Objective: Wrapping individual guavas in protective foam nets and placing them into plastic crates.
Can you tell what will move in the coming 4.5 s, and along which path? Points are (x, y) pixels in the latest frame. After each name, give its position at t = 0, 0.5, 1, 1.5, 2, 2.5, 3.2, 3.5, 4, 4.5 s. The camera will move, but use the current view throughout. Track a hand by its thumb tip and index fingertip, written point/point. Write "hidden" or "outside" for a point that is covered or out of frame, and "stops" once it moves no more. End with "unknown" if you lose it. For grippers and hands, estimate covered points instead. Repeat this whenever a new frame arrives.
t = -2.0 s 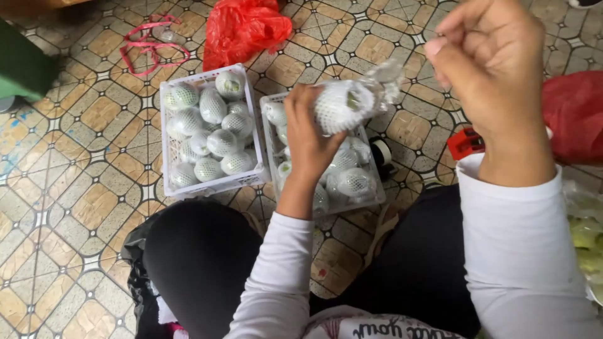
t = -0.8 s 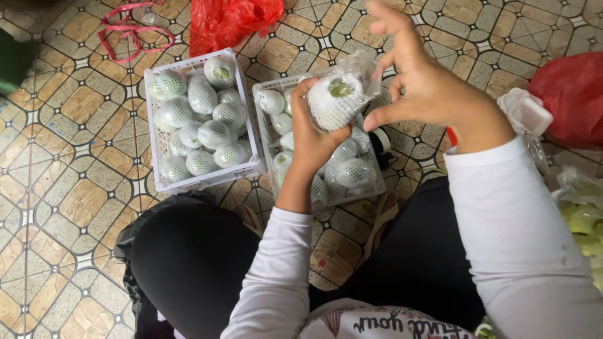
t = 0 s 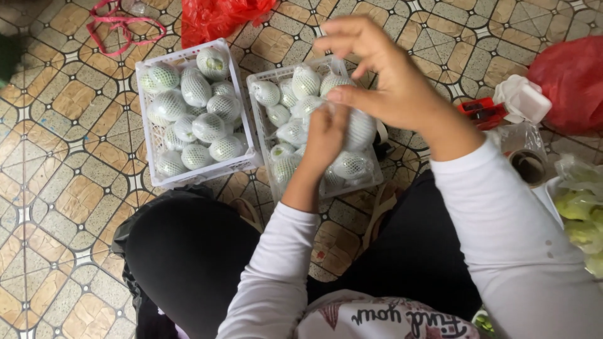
guava in white foam net and clear film: (356, 127) (333, 110) (337, 104) (299, 84) (332, 63) (363, 62) (355, 86) (324, 71) (312, 78) (327, 80)
left hand: (346, 101)/(343, 123) (302, 83)/(310, 101) (298, 91)/(316, 96) (316, 100)/(324, 113) (313, 106)/(330, 127) (327, 131)/(346, 109) (369, 113)/(321, 54) (347, 100)/(298, 58) (336, 99)/(287, 65) (338, 106)/(302, 63)
right hand: (329, 92)/(328, 28) (333, 132)/(313, 84) (339, 126)/(323, 78) (349, 124)/(327, 39) (354, 42)/(321, 44) (375, 43)/(350, 44) (353, 71)/(338, 67) (337, 93)/(344, 57) (326, 95)/(332, 92) (331, 91)/(341, 86)

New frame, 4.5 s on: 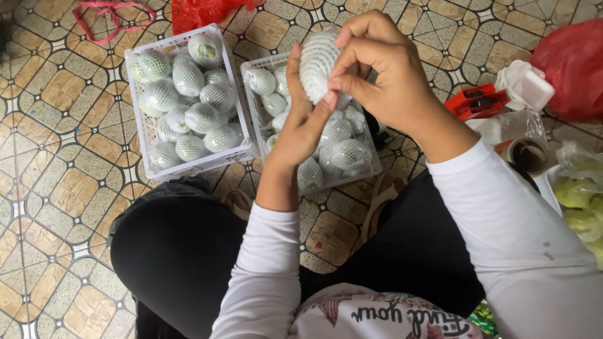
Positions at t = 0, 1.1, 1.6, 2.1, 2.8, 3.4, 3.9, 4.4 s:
guava in white foam net and clear film: (322, 66) (315, 72) (310, 57) (314, 58) (311, 60) (308, 66) (313, 75) (325, 86)
left hand: (334, 94)/(296, 48) (299, 75)/(316, 54) (294, 57)/(303, 51) (299, 54)/(302, 58) (296, 56)/(301, 58) (279, 62)/(313, 59) (287, 80)/(302, 57) (341, 101)/(314, 64)

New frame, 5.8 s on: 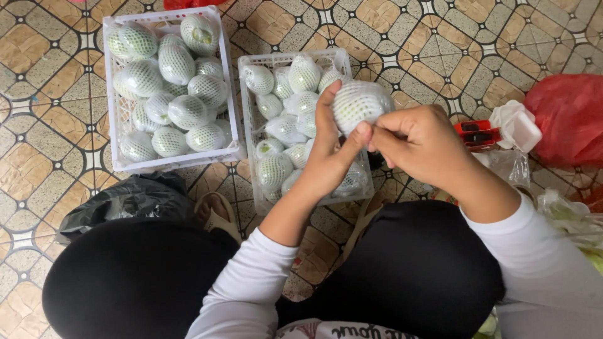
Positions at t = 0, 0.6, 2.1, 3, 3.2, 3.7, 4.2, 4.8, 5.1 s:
guava in white foam net and clear film: (362, 110) (356, 108) (306, 128) (361, 126) (358, 124) (353, 123) (360, 130) (353, 135) (353, 127)
left hand: (370, 126)/(341, 81) (343, 123)/(330, 81) (343, 142)/(312, 88) (380, 143)/(362, 82) (377, 142)/(356, 84) (371, 141)/(349, 85) (379, 146)/(361, 96) (341, 102)/(353, 101) (322, 92)/(342, 109)
right hand: (368, 128)/(377, 159) (355, 142)/(384, 145) (319, 131)/(314, 109) (379, 112)/(373, 105) (412, 94)/(433, 72) (367, 118)/(380, 110) (365, 149)/(356, 106) (338, 183)/(335, 103) (348, 162)/(344, 103)

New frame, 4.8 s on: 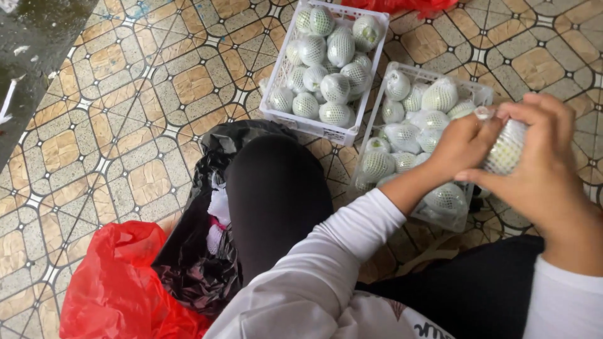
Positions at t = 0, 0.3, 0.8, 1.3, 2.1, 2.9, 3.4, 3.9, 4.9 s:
guava in white foam net and clear film: (503, 146) (506, 139) (532, 132) (506, 129) (520, 127) (536, 144) (583, 131) (597, 161) (531, 140)
left hand: (500, 117)/(509, 122) (492, 99)/(498, 122) (483, 92)/(478, 125) (476, 102)/(493, 107) (471, 116)/(483, 114) (495, 104)/(479, 140) (512, 124)/(504, 149) (576, 192)/(538, 147) (538, 148)/(532, 109)
right hand: (470, 180)/(517, 105) (484, 168)/(512, 114) outside/(569, 93) (551, 142)/(556, 109) (565, 145)/(573, 96) (541, 168)/(562, 119) (587, 153)/outside outside/(584, 138) (526, 128)/(562, 99)

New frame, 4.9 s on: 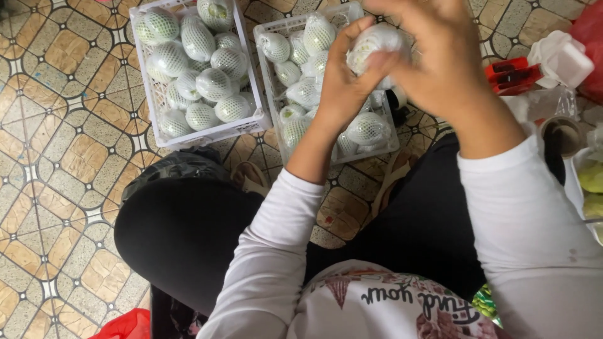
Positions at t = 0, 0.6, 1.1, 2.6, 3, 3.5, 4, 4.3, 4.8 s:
guava in white foam net and clear film: (379, 54) (390, 80) (396, 85) (352, 48) (352, 51) (330, 49) (350, 47) (358, 44) (359, 66)
left hand: (392, 56)/(371, 20) (384, 70)/(394, 54) (378, 58)/(405, 62) (330, 34)/(347, 33) (330, 37)/(348, 35) (299, 43)/(347, 31) (328, 29)/(340, 26) (362, 47)/(350, 16) (329, 50)/(362, 26)
right hand: (361, 49)/(371, 4) (390, 49)/(389, 55) (386, 63)/(384, 64) (410, 109)/(408, 117) (415, 120)/(412, 124) (416, 130)/(413, 137) (424, 72)/(422, 76) (403, 46)/(386, 25) (375, 79)/(376, 50)

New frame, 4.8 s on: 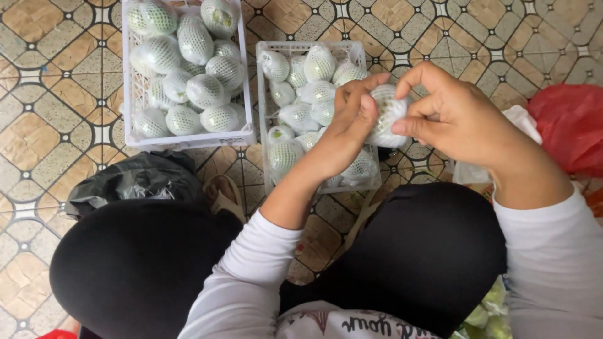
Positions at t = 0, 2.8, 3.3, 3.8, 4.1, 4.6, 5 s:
guava in white foam net and clear film: (384, 116) (129, 92) stops
guava in white foam net and clear film: (359, 167) (361, 168) (420, 102) (420, 47) (391, 81) (381, 85) (397, 92)
left hand: (368, 99)/(388, 77) (346, 169)/(368, 156) (422, 138)/(407, 77) (411, 101)/(307, 19) (410, 119)/(375, 42) (386, 114)/(378, 52) (391, 120)/(384, 61)

